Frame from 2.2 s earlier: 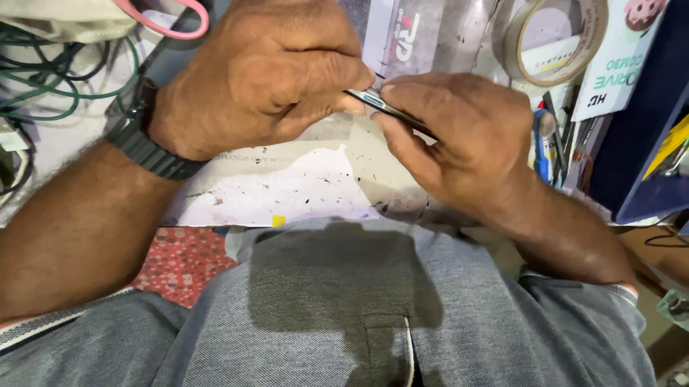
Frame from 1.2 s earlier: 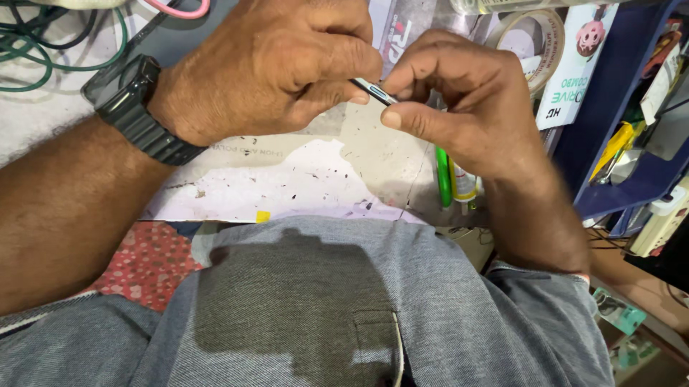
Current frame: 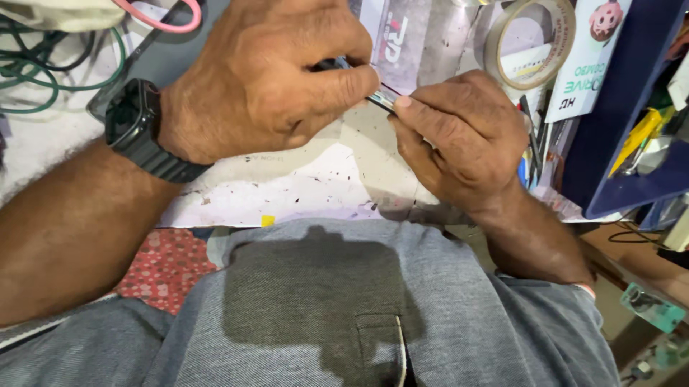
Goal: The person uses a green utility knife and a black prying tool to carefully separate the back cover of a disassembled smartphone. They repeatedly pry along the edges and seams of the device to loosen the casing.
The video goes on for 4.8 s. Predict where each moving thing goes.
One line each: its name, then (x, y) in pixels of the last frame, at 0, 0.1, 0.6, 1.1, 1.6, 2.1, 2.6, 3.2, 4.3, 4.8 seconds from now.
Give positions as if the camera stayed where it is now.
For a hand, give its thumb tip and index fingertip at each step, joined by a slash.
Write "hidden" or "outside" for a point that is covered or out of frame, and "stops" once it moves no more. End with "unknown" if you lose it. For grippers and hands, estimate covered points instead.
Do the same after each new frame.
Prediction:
blue and pink opened smartphone: (379, 95) (383, 95) (381, 104) (391, 102) (382, 97) (393, 38) (388, 32) (372, 32) (372, 81) (370, 51)
green utility knife: (451, 183) (451, 183) (451, 183) (451, 183) (451, 183) (451, 183) hidden hidden (463, 142) (444, 154)
left hand: (342, 86)/(361, 82) (342, 91)/(360, 84) (353, 109)/(366, 94) (356, 101)/(371, 90) (335, 109)/(355, 75) (373, 73)/outside (380, 124)/outside (387, 95)/outside (372, 114)/(361, 14) (380, 116)/outside
right hand: (387, 110)/(398, 99) (394, 116)/(405, 106) (388, 127)/(396, 101) (390, 153)/(409, 95) (417, 155)/(409, 97) (430, 139)/(444, 73) (395, 128)/(438, 70) (375, 125)/(405, 44) (449, 157)/(468, 155) (455, 176)/(448, 148)

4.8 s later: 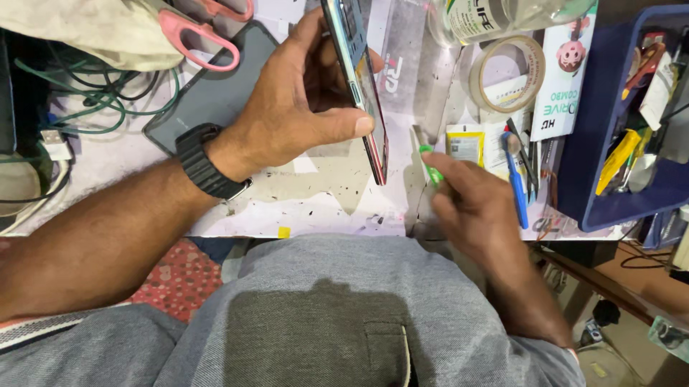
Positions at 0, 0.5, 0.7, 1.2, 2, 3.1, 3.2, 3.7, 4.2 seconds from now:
blue and pink opened smartphone: (360, 81) (364, 107) (359, 121) (363, 125) (384, 119) stops
green utility knife: (433, 170) (584, 217) (544, 210) (563, 203) (478, 170) (467, 144) (469, 145) (465, 150) (467, 151)
left hand: (369, 128)/(356, 26) (317, 141)/(390, 42) (295, 155)/(388, 23) (352, 165)/(378, 90) (381, 162)/(380, 35) (378, 158)/(379, 20) (379, 153)/(378, 22) (373, 154)/(378, 25) (372, 156)/(373, 22)
right hand: (449, 195)/(440, 169) (533, 144)/(510, 176) (461, 212)/(467, 183) (540, 207)/(573, 185) (460, 178)/(461, 145) (456, 153)/(450, 128) (459, 153)/(454, 128) (448, 157)/(446, 133) (451, 157)/(449, 132)

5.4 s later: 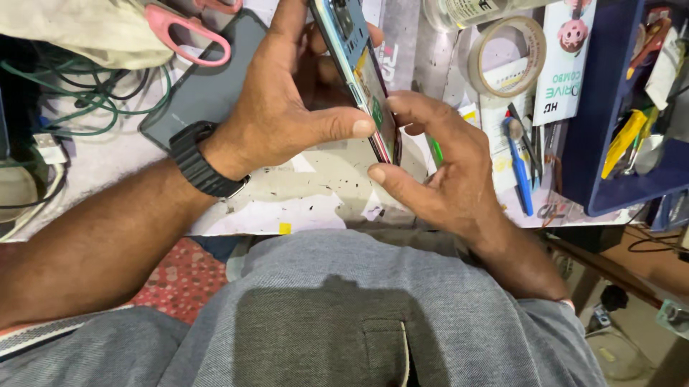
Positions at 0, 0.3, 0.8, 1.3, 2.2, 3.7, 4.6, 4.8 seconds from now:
left hand: (371, 130)/(342, 6) (362, 130)/outside (364, 135)/outside (363, 136)/outside (363, 135)/outside (361, 141)/outside (366, 138)/outside (368, 137)/outside
right hand: (375, 169)/(396, 96) (375, 170)/(394, 96) (375, 171)/(399, 85) (374, 168)/(388, 91) (375, 168)/(393, 92) (371, 171)/(386, 86) (372, 171)/(381, 89) (370, 174)/(380, 89)

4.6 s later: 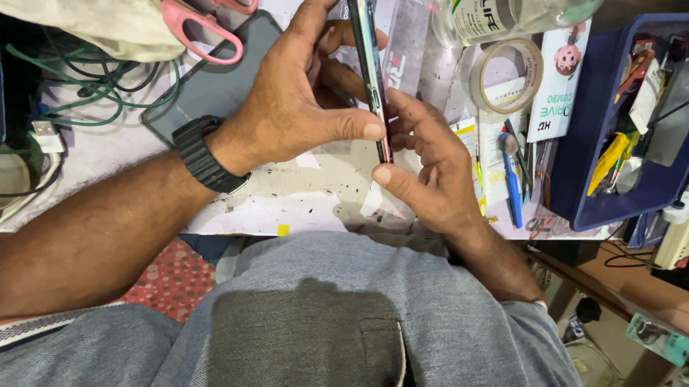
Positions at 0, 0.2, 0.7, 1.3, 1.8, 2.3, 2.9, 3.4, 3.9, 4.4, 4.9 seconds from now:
blue and pink opened smartphone: (371, 77) (367, 79) (372, 81) (379, 75) (350, 109) (349, 117) (347, 112) (351, 121) stops
left hand: (377, 137)/outside (380, 136)/outside (368, 140)/outside (368, 137)/outside (343, 143)/(318, 40) (346, 140)/(317, 42) (334, 119)/(311, 50) (337, 120)/(310, 42) (333, 109)/(318, 60) (332, 113)/(313, 55) (333, 116)/(307, 49)
right hand: (378, 171)/(390, 92) (376, 174)/(390, 93) (364, 182)/(400, 74) (378, 172)/(404, 66) (362, 185)/(365, 101) (364, 186)/(360, 108) (371, 182)/(372, 111) (370, 186)/(370, 115) (373, 180)/(372, 114) (370, 182)/(376, 117) (373, 183)/(381, 117)

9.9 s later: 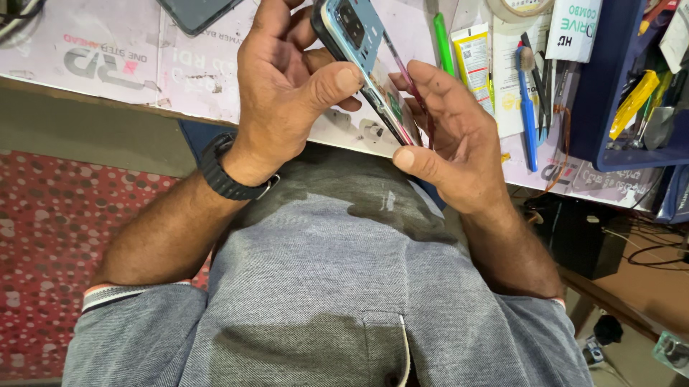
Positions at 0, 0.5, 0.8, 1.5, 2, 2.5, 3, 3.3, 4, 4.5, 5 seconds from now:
blue and pink opened smartphone: (375, 75) (374, 78) (375, 78) (375, 79) (375, 79) (374, 77) (377, 64) (378, 57) (385, 60) (384, 64) (377, 57)
left hand: (352, 76)/outside (350, 77)/outside (353, 77)/outside (353, 80)/outside (353, 81)/outside (357, 83)/outside (368, 77)/outside (375, 81)/outside (387, 88)/outside (384, 92)/outside (378, 83)/outside

